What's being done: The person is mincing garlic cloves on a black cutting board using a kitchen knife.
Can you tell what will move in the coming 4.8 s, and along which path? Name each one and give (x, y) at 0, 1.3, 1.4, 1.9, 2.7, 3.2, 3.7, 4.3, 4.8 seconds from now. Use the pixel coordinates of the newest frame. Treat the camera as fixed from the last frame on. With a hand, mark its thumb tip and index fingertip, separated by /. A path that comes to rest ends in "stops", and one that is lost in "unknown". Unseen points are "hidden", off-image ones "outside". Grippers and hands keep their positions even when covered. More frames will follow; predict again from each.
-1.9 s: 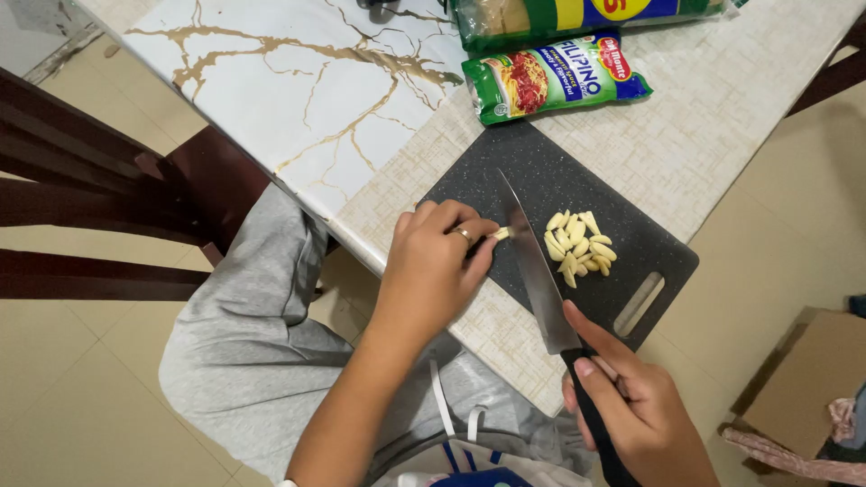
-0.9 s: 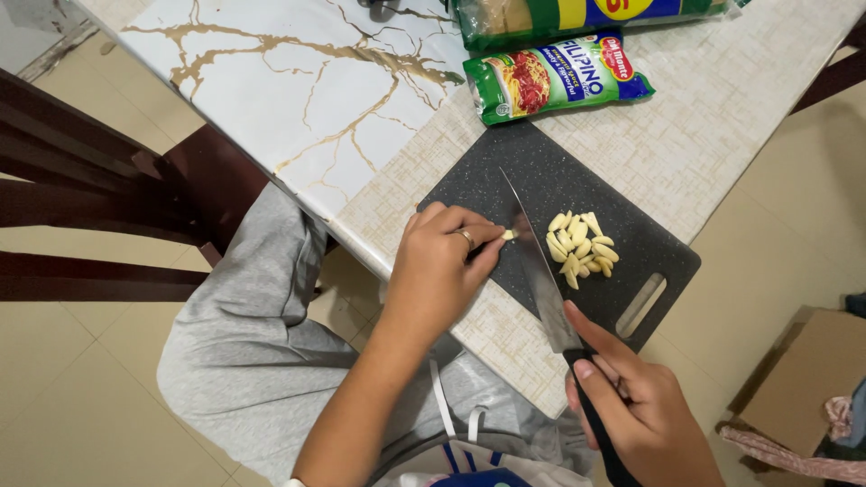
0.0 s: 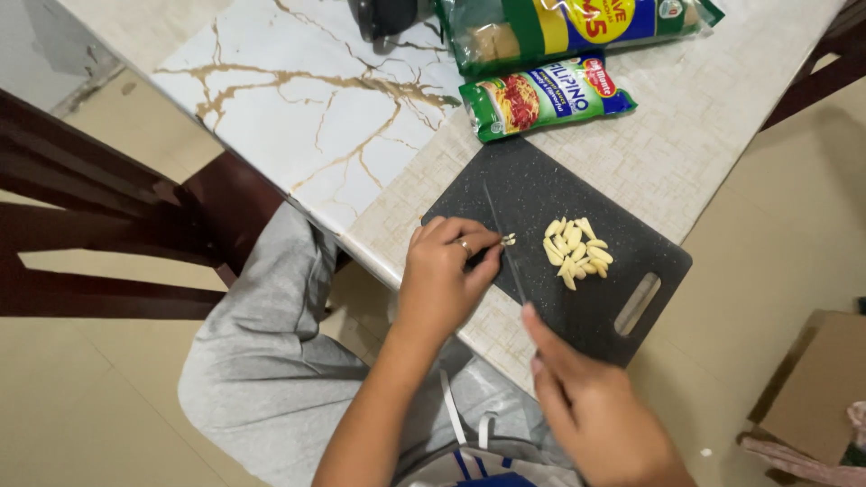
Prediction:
kitchen knife with black handle: (532, 325) (542, 316) stops
right hand: (535, 369)/(528, 316) (553, 363)/(543, 309) (548, 349)/(539, 292) (549, 344)/(540, 284) (564, 354)/(545, 290) (556, 341)/(542, 284) (558, 341)/(543, 285) (566, 350)/(550, 289) (562, 355)/(545, 291)

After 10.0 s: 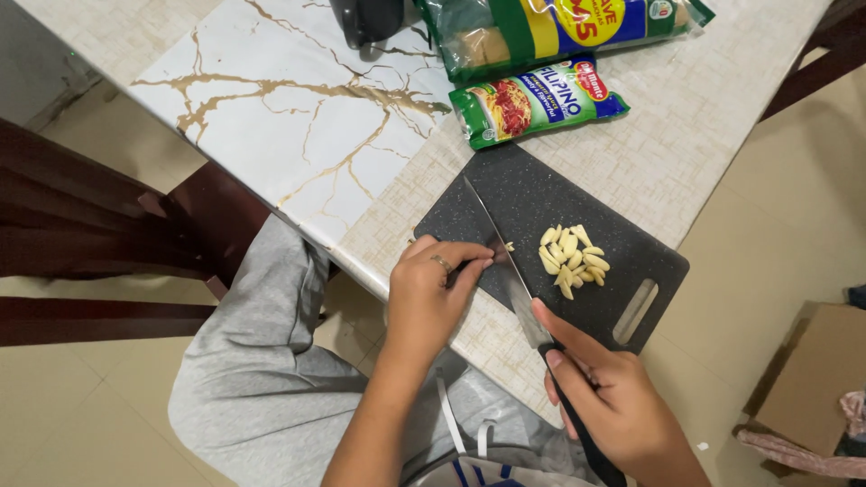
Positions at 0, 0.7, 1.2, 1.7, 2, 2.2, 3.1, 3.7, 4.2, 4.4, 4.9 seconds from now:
kitchen knife with black handle: (537, 330) (533, 332) (529, 333) (547, 333) (545, 339) (543, 340) (570, 358) (621, 347) (616, 332) (605, 340) (608, 328)
left hand: (486, 262)/(486, 251) (482, 263)/(473, 256) (480, 264)/(473, 256) (474, 261)/(473, 247) (465, 246)/(463, 231) (517, 285)/(516, 261) (543, 288)/(525, 261) (463, 248)/(484, 216) (494, 272)/(513, 245) (483, 263)/(507, 241) (473, 241)/(494, 224)
right hand: (554, 363)/(534, 303) (542, 364)/(525, 306) (534, 369)/(521, 313) (548, 371)/(540, 311) (545, 379)/(542, 321) (545, 383)/(537, 329) (582, 392)/(570, 339) (660, 396)/(635, 349) (656, 384)/(637, 337) (642, 391)/(624, 346) (643, 380)/(623, 334)

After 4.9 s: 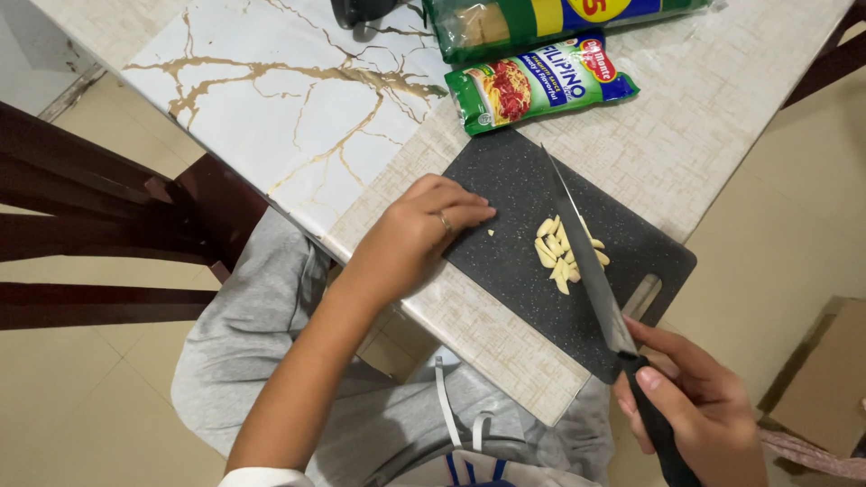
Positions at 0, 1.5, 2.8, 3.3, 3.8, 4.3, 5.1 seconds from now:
kitchen knife with black handle: (613, 322) (616, 321) (608, 333) (558, 334) (625, 311) stops
peeled garlic clove sliver: hidden hidden (504, 263) (493, 269) (530, 261) (545, 260) (541, 265)
left hand: (467, 230)/(488, 213) (438, 233)/(435, 208) (505, 271)/(498, 261) (496, 287)/(497, 260) (528, 273)/(538, 244) (545, 280)/(545, 262) (533, 265)/(537, 262)
right hand: (648, 377)/(629, 329) (645, 371)/(630, 323) (630, 385)/(616, 331) (578, 384)/(566, 327) (644, 375)/(649, 313) (650, 374)/(656, 315) (645, 372)/(647, 312)

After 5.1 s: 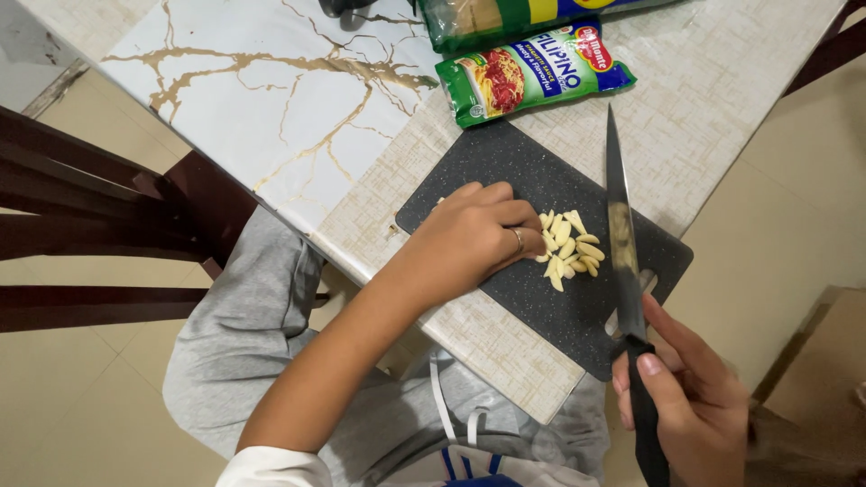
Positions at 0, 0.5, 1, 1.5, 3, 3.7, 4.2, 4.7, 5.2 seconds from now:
kitchen knife with black handle: (629, 302) (627, 302) (624, 302) (625, 299) (627, 299) (600, 312) (591, 325) (566, 325) (557, 330)
peeled garlic clove: hidden hidden hidden hidden (561, 257) (514, 248) (513, 254) stops
left hand: (533, 256)/(538, 253) (534, 257)/(538, 250) (532, 266)/(541, 259) (550, 274)/(548, 263) (553, 271)/(552, 269) (506, 259)/(512, 247) (502, 272)/(509, 258) (508, 261)/(508, 246) (502, 261)/(504, 253)
right hand: (646, 363)/(648, 303) (644, 362)/(644, 304) (635, 360)/(637, 300) (639, 356)/(641, 299) (640, 351)/(642, 298) (618, 363)/(613, 303) (613, 353)/(593, 303) (588, 362)/(573, 318) (572, 366)/(559, 326)

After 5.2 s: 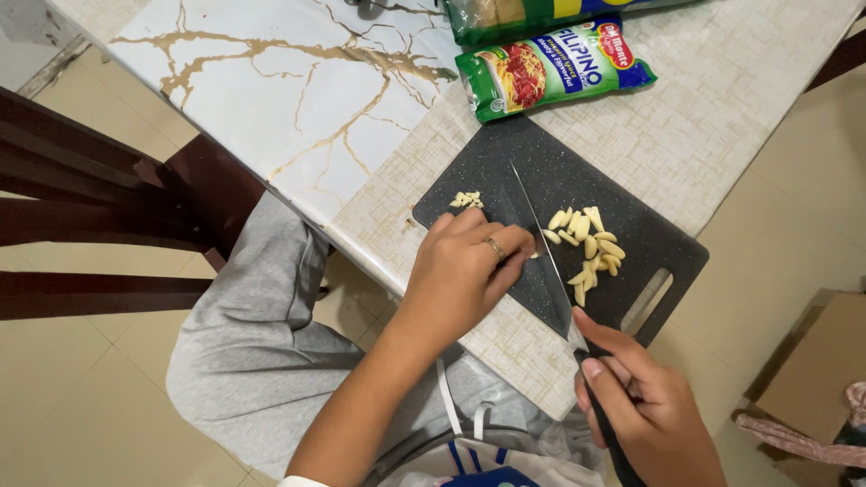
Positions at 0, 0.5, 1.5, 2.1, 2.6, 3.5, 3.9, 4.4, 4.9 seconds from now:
kitchen knife with black handle: (572, 329) (568, 324) (564, 318) (564, 316) (560, 318) (559, 317) (557, 319) stops
left hand: (523, 259)/(525, 250) (517, 264)/(517, 254) (517, 262)/(516, 255) (515, 263)/(513, 256) (519, 262)/(514, 256) (516, 260)/(502, 211) (518, 259)/(502, 208) (518, 260)/(504, 211) (515, 262)/(517, 217)
right hand: (588, 364)/(573, 325) (581, 350)/(566, 304) (584, 346)/(562, 303) (582, 351)/(566, 302) (579, 356)/(564, 306) (579, 354)/(562, 303) (577, 362)/(564, 308) (565, 366)/(555, 313) (570, 358)/(553, 304)

